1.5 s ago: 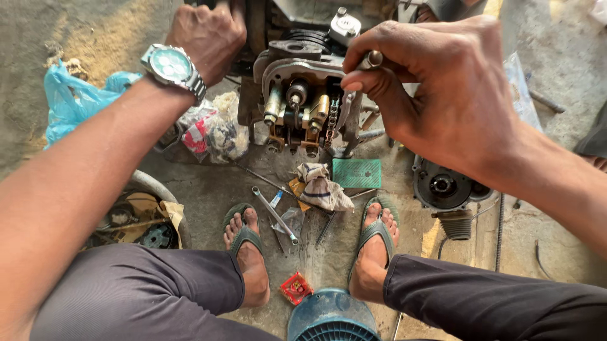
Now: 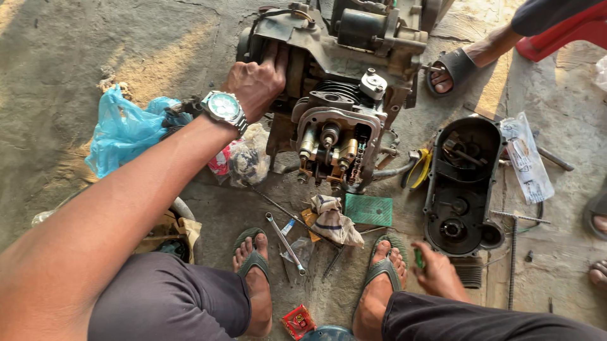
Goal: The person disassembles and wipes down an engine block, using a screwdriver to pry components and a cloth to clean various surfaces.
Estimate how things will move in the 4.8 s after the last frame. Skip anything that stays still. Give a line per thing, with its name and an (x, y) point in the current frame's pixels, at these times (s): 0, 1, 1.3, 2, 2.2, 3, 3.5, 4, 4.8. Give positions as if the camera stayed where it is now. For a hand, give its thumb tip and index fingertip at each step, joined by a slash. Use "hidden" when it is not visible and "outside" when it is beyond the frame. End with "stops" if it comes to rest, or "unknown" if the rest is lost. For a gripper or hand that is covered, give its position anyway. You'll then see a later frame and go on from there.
green-handled screwdriver: (419, 260) (410, 269) stops
scooter engine block with rear wheel: (332, 71) (332, 71) (332, 71) (332, 71) (332, 71) (332, 71) (316, 89) (316, 106) (318, 96)
left hand: (256, 65)/(262, 80) (262, 61)/(269, 62) (265, 63)/(266, 80) (259, 64)/(258, 80) (253, 55)/(262, 61) (273, 160)/(266, 123) (260, 164)/(261, 150) (257, 164)/(256, 164) (247, 167)/(246, 168)
right hand: (414, 269)/(414, 243) (413, 210)/(410, 219) (444, 114)/(437, 109) (409, 149)/(407, 132) (399, 167)/(393, 138) (405, 168)/(403, 135) (433, 2)/(425, 8) (409, 13)/(391, 30) (414, 15)/(393, 34)

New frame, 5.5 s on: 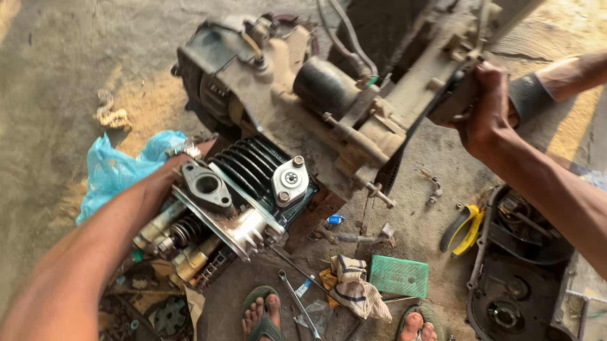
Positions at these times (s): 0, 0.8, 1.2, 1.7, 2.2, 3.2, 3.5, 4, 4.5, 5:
scooter engine block with rear wheel: (313, 123) (298, 88) (289, 105) (291, 109) (318, 144) (331, 120) stops
white cloth with dark stripes: (357, 289) (357, 289) (357, 289) (357, 289) (357, 289) outside (364, 332) (321, 218) (309, 211) (315, 179)
left hand: (206, 171)/(198, 166) (300, 273)/(276, 237) (324, 219)/(311, 224) (309, 225)/(296, 230) (307, 242)/(287, 242) outside/(407, 330) (345, 302)/(338, 289) (238, 315)/(240, 307) (266, 298)/(267, 283) (266, 303)/(260, 293)
right hand: (479, 68)/(460, 70) (453, 68)/(488, 41) (441, 77)/(470, 50) (446, 106)/(480, 79) (483, 164)/(508, 140) outside outside (362, 216)/(345, 220) (326, 214)/(326, 198) (334, 195)/(339, 170)

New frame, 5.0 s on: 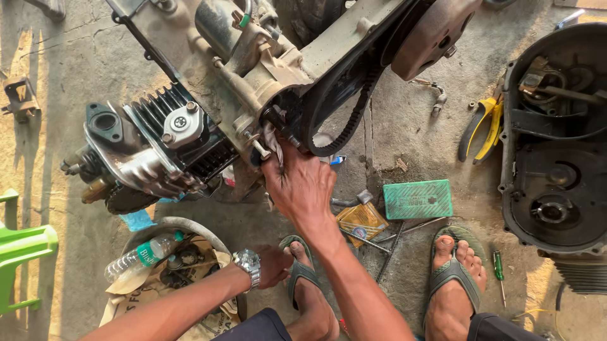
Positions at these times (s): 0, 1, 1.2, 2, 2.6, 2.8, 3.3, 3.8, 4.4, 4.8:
white cloth with dark stripes: (272, 144) (279, 194) (263, 195) (311, 207) (310, 195) (302, 190) (284, 235) (266, 186) (269, 193) (269, 148)
left hand: (287, 274)/(282, 266) (287, 265)/(288, 250) (291, 259)/(290, 240) (306, 224)/(295, 223) (286, 212)/(290, 204) (264, 189)/(282, 183) (279, 236)/(268, 216) (195, 183)/(173, 174) (150, 113)/(92, 65) (148, 103)/(95, 61)
right hand: (276, 158)/(278, 127) (296, 140)/(284, 152) (300, 138)/(289, 155) (332, 212)/(321, 194) (332, 191)/(328, 162) (341, 182)/(342, 152) (300, 258)/(306, 239) (278, 166)/(262, 132) (270, 166)/(257, 146) (269, 163)/(271, 145)

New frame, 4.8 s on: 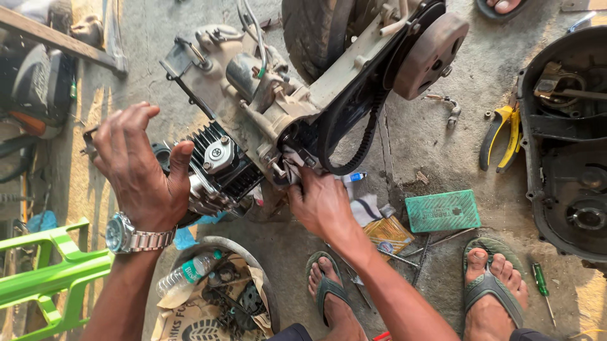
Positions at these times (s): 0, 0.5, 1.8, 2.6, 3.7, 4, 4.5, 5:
white cloth with dark stripes: (296, 170) (305, 159) (294, 174) (306, 206) (411, 145) (394, 142) (356, 135) (353, 130)
left hand: (192, 143)/(154, 114) (193, 142)/(159, 118) (192, 141)/(174, 121) (196, 142)/(180, 131) (199, 143)/(187, 135) stops
right hand: (295, 185)/(296, 168) (299, 182)/(299, 169) (315, 137)/(293, 133) (309, 237)/(308, 209) (415, 135)/(404, 126) (358, 148)/(361, 135) (350, 139)/(348, 127) (344, 149)/(336, 128)

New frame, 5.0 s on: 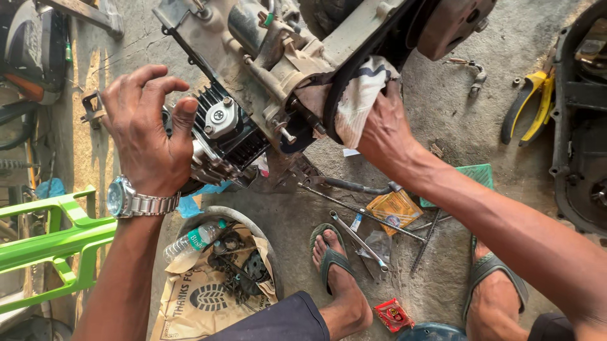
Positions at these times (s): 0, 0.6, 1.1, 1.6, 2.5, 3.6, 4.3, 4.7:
white cloth with dark stripes: (360, 97) (349, 99) (379, 96) (495, 154) (353, 141) (291, 159) (336, 142) (327, 139)
left hand: (194, 102)/(184, 96) (195, 99)/(182, 93) (192, 100)/(182, 93) (197, 99)/(185, 91) (201, 98)/(192, 91) (197, 94)/(188, 86) (194, 88)/(184, 80) (192, 87)/(183, 81)
right hand: (349, 117)/(343, 94) (335, 127)/(327, 121) (393, 114)/(388, 114) (401, 171)/(427, 156) (304, 132)/(305, 118) (304, 114)/(283, 123) (298, 139)/(300, 131) (295, 146)/(298, 123)

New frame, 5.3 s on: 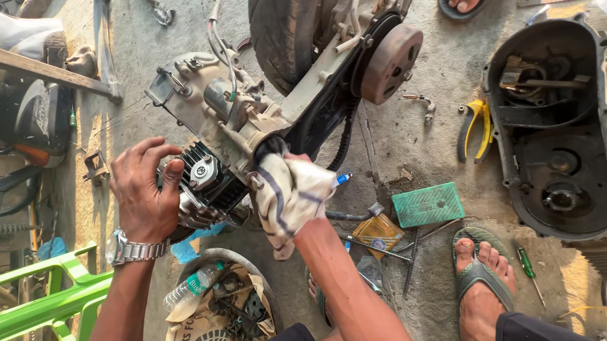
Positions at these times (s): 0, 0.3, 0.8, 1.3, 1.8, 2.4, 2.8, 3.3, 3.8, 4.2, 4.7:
white cloth with dark stripes: (289, 197) (292, 200) (290, 211) (310, 208) (300, 229) (294, 231) (292, 191) (290, 189) (301, 187) (295, 183) (287, 188)
right hand: (284, 152)/(264, 156) (291, 165)/(269, 170) (286, 186)/(286, 169) (289, 183)/(290, 169) (300, 212)/(313, 180) (303, 201)/(289, 204) (288, 162)/(272, 184) (283, 164)/(268, 181) (279, 196)/(283, 181) (275, 200)/(274, 184) (278, 175)/(275, 191)

